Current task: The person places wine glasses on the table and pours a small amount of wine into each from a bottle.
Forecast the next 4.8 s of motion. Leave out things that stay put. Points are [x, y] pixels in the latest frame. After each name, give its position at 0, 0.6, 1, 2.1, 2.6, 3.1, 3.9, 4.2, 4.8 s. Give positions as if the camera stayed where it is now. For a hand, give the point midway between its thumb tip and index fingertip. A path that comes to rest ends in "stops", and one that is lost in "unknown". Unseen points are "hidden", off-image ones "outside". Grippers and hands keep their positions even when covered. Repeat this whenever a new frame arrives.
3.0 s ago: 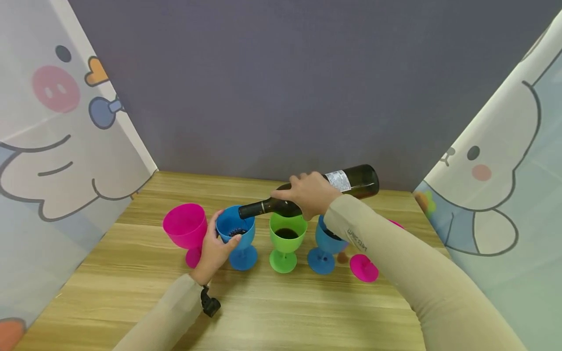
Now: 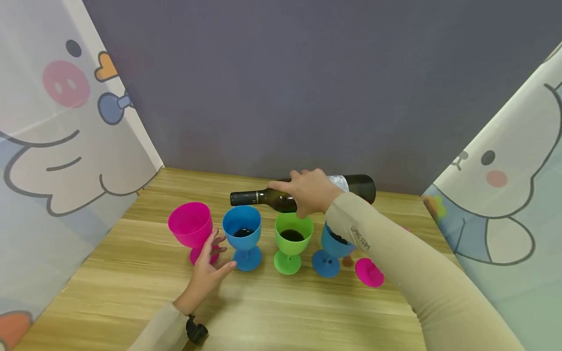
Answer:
dark green wine bottle: [311, 193] [307, 194] [302, 196] [279, 190] [275, 192] [276, 191] [276, 188] stops
left hand: [222, 249] [208, 262] [185, 265] [165, 227] [177, 219] [181, 220] stops
right hand: [281, 200] [277, 202] [272, 203] [246, 198] [241, 201] [241, 204] [239, 198] [239, 194] [242, 192]

